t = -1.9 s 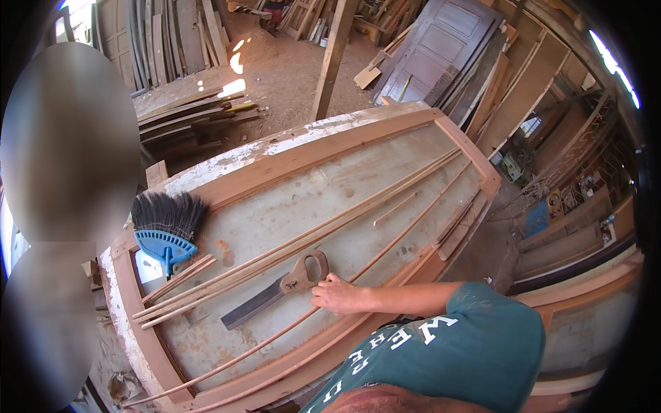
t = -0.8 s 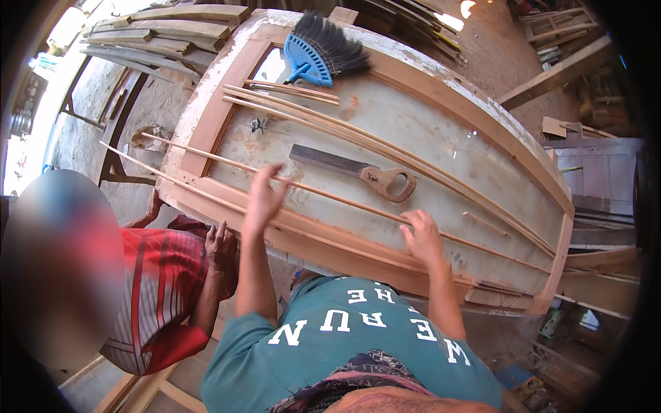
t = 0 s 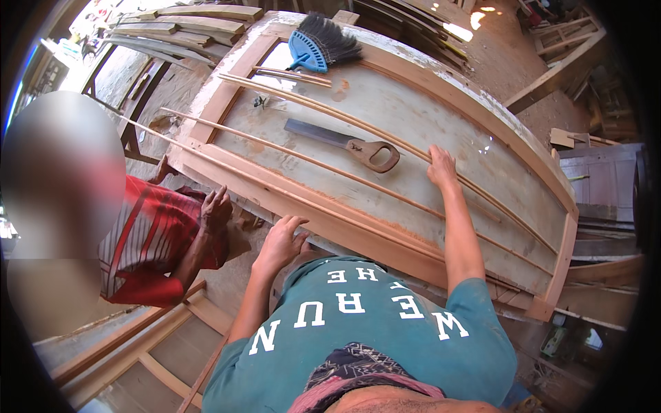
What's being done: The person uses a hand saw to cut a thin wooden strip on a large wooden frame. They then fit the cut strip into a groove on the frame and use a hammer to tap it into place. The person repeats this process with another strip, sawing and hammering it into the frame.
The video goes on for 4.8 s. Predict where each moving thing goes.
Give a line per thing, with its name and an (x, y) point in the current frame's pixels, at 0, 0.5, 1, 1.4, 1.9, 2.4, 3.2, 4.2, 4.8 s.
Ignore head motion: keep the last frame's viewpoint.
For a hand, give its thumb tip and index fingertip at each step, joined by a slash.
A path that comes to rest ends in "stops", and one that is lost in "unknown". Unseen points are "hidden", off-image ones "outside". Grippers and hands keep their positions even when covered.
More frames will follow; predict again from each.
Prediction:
bundle of long wooden strips: (398, 141) (400, 143) (392, 135) (385, 131) (390, 137) (390, 143) (417, 162) (383, 142) (393, 146)
left hand: (306, 234)/(306, 221) (319, 236)/(319, 223) (315, 229)/(315, 219) (313, 224)/(313, 218) (314, 224)/(312, 218) (313, 225)/(312, 216) (306, 136)/(309, 115) (313, 116)/(316, 114) (328, 124)/(335, 122)
right hand: (435, 164)/(431, 155) (433, 164)/(428, 153) (437, 162)/(434, 155) (434, 162)/(433, 155) (435, 168)/(434, 161) (439, 173)/(437, 166) (423, 164)/(420, 158) (426, 169)/(428, 161) (445, 179)/(446, 171)

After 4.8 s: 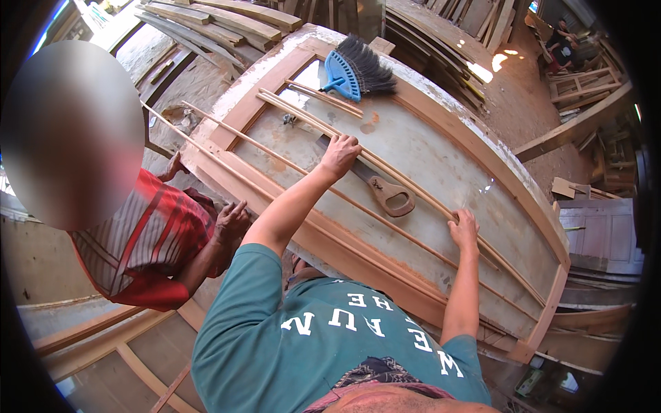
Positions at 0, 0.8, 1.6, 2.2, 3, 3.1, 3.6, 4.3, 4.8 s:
thin wooden strip: (315, 225) (315, 225) (315, 225) (315, 225) (304, 210) (305, 212) (320, 226) (383, 264) (413, 280)
left hand: (352, 154)/(358, 152) (347, 152)/(350, 152) (355, 163)/(362, 157) (314, 269)/(313, 255) (297, 227)/(300, 215) (302, 224)/(305, 212) (324, 242)/(332, 238) (403, 281)/(410, 279) (424, 296)/(430, 292)
right hand: (452, 223)/(455, 215) (460, 220)/(459, 220) (441, 217)/(438, 208) (308, 237)/(317, 232) (323, 252)/(336, 233) (343, 273)/(352, 254) (346, 306)/(356, 301) (477, 324)/(480, 321) (494, 334)/(497, 331)

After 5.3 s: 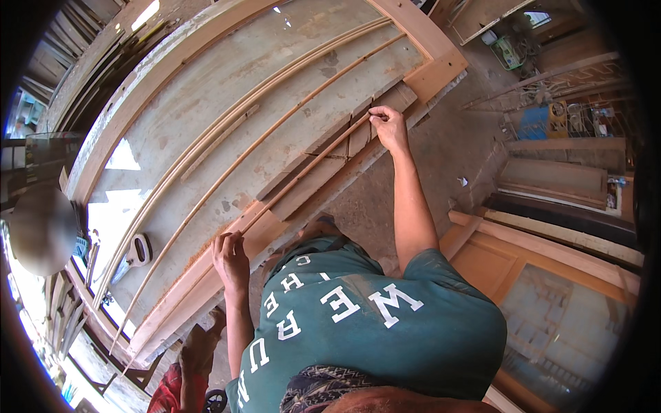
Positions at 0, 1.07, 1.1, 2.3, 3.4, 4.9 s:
hand saw with wooden handle: (127, 260) (127, 260) (127, 260) (331, 103) (447, 85) (402, 126)
thin wooden strip: (233, 240) (194, 275) (194, 275) (194, 275) (238, 217) (201, 259)
left hand: (239, 238)/(238, 235) (250, 265)/(239, 259) (253, 270)/(243, 265) (301, 230)/(300, 218) (324, 146)/(325, 139) (279, 186)/(279, 180)
right hand: (371, 118)/(370, 111) (173, 233)/(163, 235) (168, 237)/(157, 239) (412, 119)/(407, 116) (469, 107)/(469, 110) (433, 139)/(435, 138)

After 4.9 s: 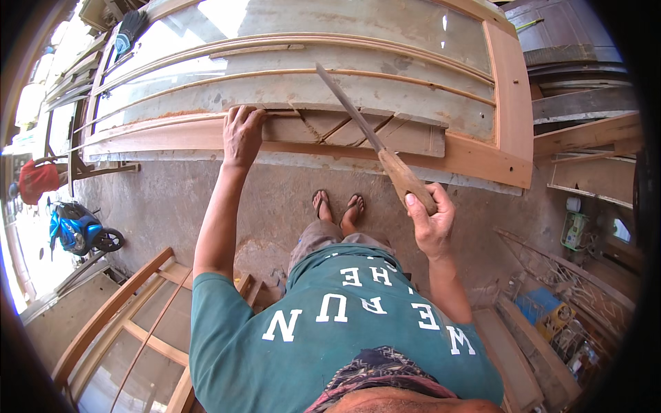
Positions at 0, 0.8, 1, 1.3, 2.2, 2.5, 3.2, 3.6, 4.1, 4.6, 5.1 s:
hand saw with wooden handle: (378, 147) (356, 146) (352, 146) (347, 146) (328, 149) (327, 148) (325, 149) (331, 148) stops
thin wooden strip: (176, 122) (184, 126) (184, 127) (185, 128) (189, 121) stops
left hand: (260, 117)/(264, 113) (266, 121)/(269, 117) (267, 122)/(269, 117) (266, 123)/(270, 118) (264, 122)/(274, 113) (268, 121)/(275, 113) (271, 121)/(277, 113) (270, 120)/(276, 114) (271, 119)/(275, 114) (276, 116)/(272, 101) (275, 114)/(272, 102)
right hand: (408, 195)/(413, 198) (384, 197)/(392, 201) (381, 197)/(389, 201) (376, 199)/(386, 203) (359, 194)/(369, 198) (358, 193)/(368, 197) (356, 189)/(365, 195) (362, 192)/(372, 198) (357, 194)/(368, 199) (359, 189)/(373, 200) (361, 188)/(375, 199)

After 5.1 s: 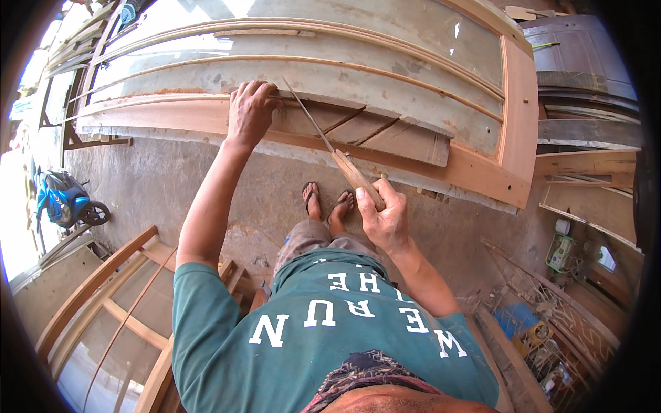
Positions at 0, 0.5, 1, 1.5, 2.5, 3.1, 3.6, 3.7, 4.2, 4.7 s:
hand saw with wooden handle: (330, 148) (327, 144) (326, 141) (331, 147) (324, 136) (319, 127) (313, 125) (337, 156) (354, 95) (317, 54)
left hand: (275, 101)/(274, 88) (274, 101)/(274, 90) (273, 101)/(274, 87) (274, 100)/(275, 87) (272, 100)/(274, 88) (274, 99)/(276, 87) (273, 99)/(274, 86) (272, 100)/(274, 88) (271, 99)/(270, 85) (210, 106)/(214, 99)
right hand: (358, 190)/(371, 203) (353, 183)/(365, 196) (354, 178)/(362, 193) (355, 180)/(365, 192) (350, 180)/(360, 192) (342, 168)/(351, 179) (338, 165)/(349, 175) (353, 185)/(363, 195) (386, 129)/(391, 141) (352, 82)/(356, 74)

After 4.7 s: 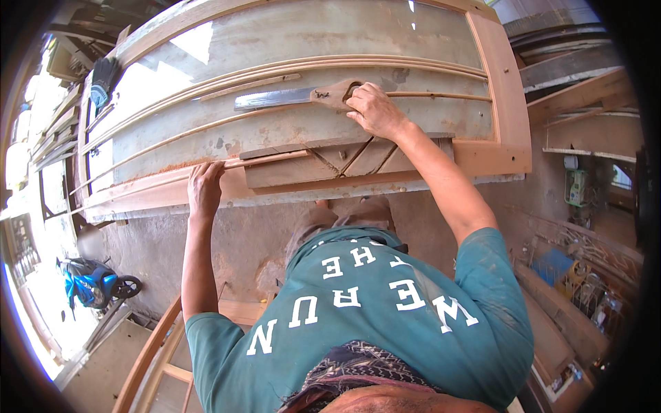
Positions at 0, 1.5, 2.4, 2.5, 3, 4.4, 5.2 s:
thin wooden strip: (191, 172) (187, 176) (189, 173) (189, 173) (189, 175) (271, 170) (394, 150)
wooden miter box: (347, 163) (347, 163) (347, 163) (347, 163) (345, 146) (338, 123) (338, 123)
left hand: (220, 171)/(221, 164) (209, 174)/(206, 172) (216, 173)/(216, 167) (216, 173)/(216, 167) (214, 175)/(215, 166) (291, 176)/(297, 165) (392, 157)/(401, 150)
right hand: (348, 112)/(348, 103) (332, 153)/(335, 151) (328, 136)/(329, 129) (327, 145)/(326, 136) (335, 132)/(338, 130) (421, 138)/(425, 137) (490, 157)/(493, 151)

